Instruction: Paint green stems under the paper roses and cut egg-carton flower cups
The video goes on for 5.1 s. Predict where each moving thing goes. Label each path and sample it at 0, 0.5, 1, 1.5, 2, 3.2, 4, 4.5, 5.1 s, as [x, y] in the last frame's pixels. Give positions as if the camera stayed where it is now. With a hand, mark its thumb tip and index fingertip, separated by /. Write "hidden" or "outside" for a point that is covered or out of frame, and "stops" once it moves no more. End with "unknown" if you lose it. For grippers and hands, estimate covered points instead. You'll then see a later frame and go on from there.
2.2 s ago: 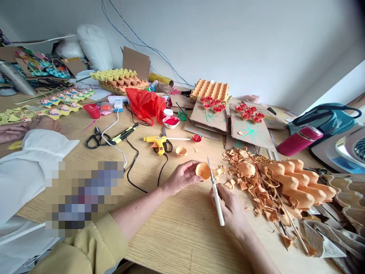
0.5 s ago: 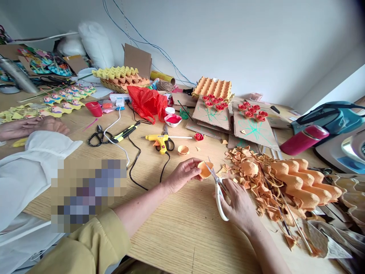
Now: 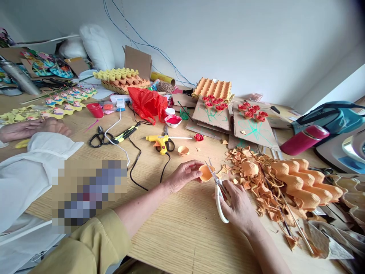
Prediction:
white-handled scissors: [218, 190] [219, 190] [218, 191] [223, 184] [223, 184] [221, 181] [251, 151] [249, 156] [236, 166]
orange egg-carton cup: [205, 173] [204, 171] [205, 175] [201, 167] [201, 170] [184, 149] stops
orange egg-carton cup: [249, 168] [249, 168] [249, 168] [249, 168] [249, 168] [249, 168] hidden hidden [215, 171]
left hand: [204, 174]/[206, 168] [201, 168]/[204, 164] [203, 171]/[205, 170] [198, 163]/[202, 161] [206, 180]/[204, 165] [185, 152]/[183, 148] [195, 170]/[203, 163] [198, 179]/[207, 178] [205, 182]/[205, 162]
right hand: [217, 194]/[224, 200] [215, 194]/[226, 203] [214, 194]/[224, 201] [217, 185]/[227, 197] [217, 186]/[228, 196] [220, 185]/[227, 193] [249, 165]/[256, 164] [248, 168]/[254, 166] [225, 166]/[222, 170]

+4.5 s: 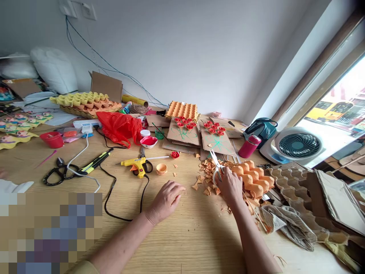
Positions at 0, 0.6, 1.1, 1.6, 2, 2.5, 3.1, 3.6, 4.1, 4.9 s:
white-handled scissors: [217, 166] [206, 176] [197, 182] [197, 181] [197, 181] [196, 181] [217, 155] [217, 153] [218, 158] [205, 163]
orange egg-carton cup: hidden [191, 184] [185, 196] [185, 196] [186, 195] [181, 190] stops
left hand: [178, 195]/[186, 192] [184, 197]/[182, 178] [191, 206]/[187, 191] [191, 206]/[185, 193] [187, 205]/[188, 190] [180, 196]/[183, 183] stops
right hand: [218, 176]/[222, 173] [198, 178]/[197, 182] [189, 185]/[190, 191] [188, 191]/[193, 190] [189, 192]/[194, 190] [194, 189]/[198, 191] [219, 159]/[225, 161] [217, 155]/[223, 158] [218, 161]/[224, 164] [205, 164]/[210, 165]

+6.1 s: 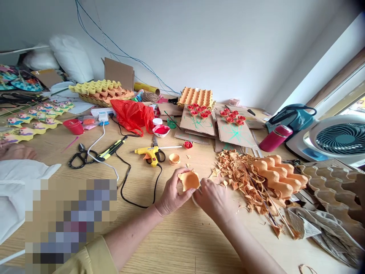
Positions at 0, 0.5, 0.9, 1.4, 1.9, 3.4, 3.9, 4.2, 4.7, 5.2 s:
white-handled scissors: [195, 198] [211, 185] [211, 181] [212, 178] [216, 177] [217, 178] [216, 178] [215, 181] [214, 182] [207, 191]
orange egg-carton cup: [189, 180] [193, 180] [193, 177] [193, 179] [196, 181] [199, 180] [198, 181] [196, 179] [194, 176] [191, 173]
left hand: [194, 188]/[190, 172] [198, 187]/[193, 174] [197, 187]/[193, 172] [190, 182]/[196, 177] [199, 189]/[195, 177] [199, 186]/[197, 180] [201, 193]/[196, 175] [198, 188]/[197, 174] [195, 183]/[196, 170] [193, 180]/[189, 168]
right hand: [198, 185]/[203, 188] [214, 187]/[219, 193] [206, 185]/[209, 192] [205, 186]/[204, 184] [205, 187]/[206, 179] [206, 186]/[208, 180] [204, 188]/[207, 181] [204, 191]/[206, 184] [207, 189]/[209, 186] [207, 198]/[211, 197]

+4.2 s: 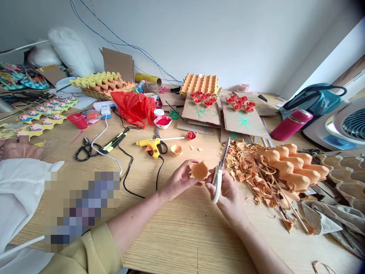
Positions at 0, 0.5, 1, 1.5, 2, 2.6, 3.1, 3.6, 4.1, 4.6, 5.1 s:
white-handled scissors: [220, 173] [218, 173] [211, 183] stops
orange egg-carton cup: [199, 170] [196, 168] [194, 164] [196, 169] [196, 169] [195, 168] [198, 173] [197, 169] [200, 174] [197, 169] [192, 167]
left hand: [200, 180]/[200, 165] [197, 175]/[199, 162] [195, 172]/[192, 159] [198, 178]/[194, 165] [197, 178]/[194, 165] [195, 177]/[190, 164] [198, 181]/[194, 169] [195, 175]/[194, 164] [197, 179]/[196, 168] [193, 171]/[196, 162] [198, 177]/[195, 161]
right hand: [207, 184]/[210, 176] [210, 181]/[212, 178] [210, 190]/[215, 189] [209, 189]/[214, 191] [211, 188]/[218, 193] [211, 188]/[219, 194] [209, 188]/[216, 191] [210, 187]/[219, 194] [208, 187]/[216, 193] stops

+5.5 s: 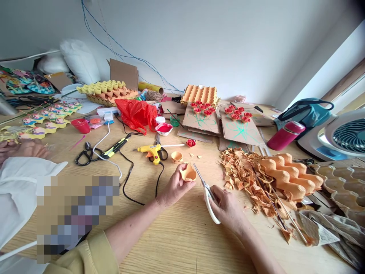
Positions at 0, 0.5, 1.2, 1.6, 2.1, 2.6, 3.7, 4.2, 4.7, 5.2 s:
orange egg-carton cup: [188, 174] [185, 173] [190, 172] [192, 174] [188, 171] [192, 171] [195, 177] [195, 177] [196, 178] [191, 174]
left hand: [196, 181]/[191, 167] [193, 180]/[187, 165] [196, 182]/[192, 169] [197, 184]/[196, 173] [184, 169]/[194, 169] [195, 179]/[192, 170] [199, 187]/[196, 173] [198, 186]/[196, 173] [199, 186]/[197, 174] [196, 182]/[196, 168]

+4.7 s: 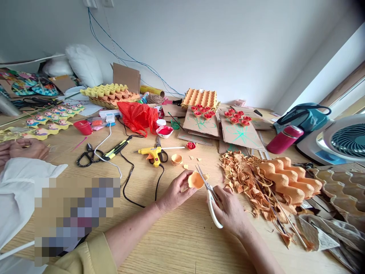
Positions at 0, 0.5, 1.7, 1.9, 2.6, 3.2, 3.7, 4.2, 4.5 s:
white-handled scissors: [209, 195] [208, 193] [210, 193] [210, 193] [212, 190] [222, 182] [223, 182] [209, 193] [204, 197]
orange egg-carton cup: [196, 180] [191, 176] [190, 175] [189, 176] [194, 181] [199, 191] [201, 187] [190, 175] [192, 176]
left hand: [199, 188]/[197, 176] [196, 184]/[196, 171] [187, 174]/[193, 171] [185, 173]/[193, 171] [191, 178]/[195, 181] [195, 181]/[206, 194] [204, 194]/[204, 184] [186, 171]/[194, 175] [187, 174]/[194, 177]
right hand: [207, 197]/[217, 205] [206, 196]/[216, 205] [207, 197]/[216, 204] [207, 197]/[215, 204] [210, 195]/[215, 201] [211, 194]/[212, 182] [210, 193]/[214, 185] [206, 200]/[210, 201] [204, 204]/[208, 204]

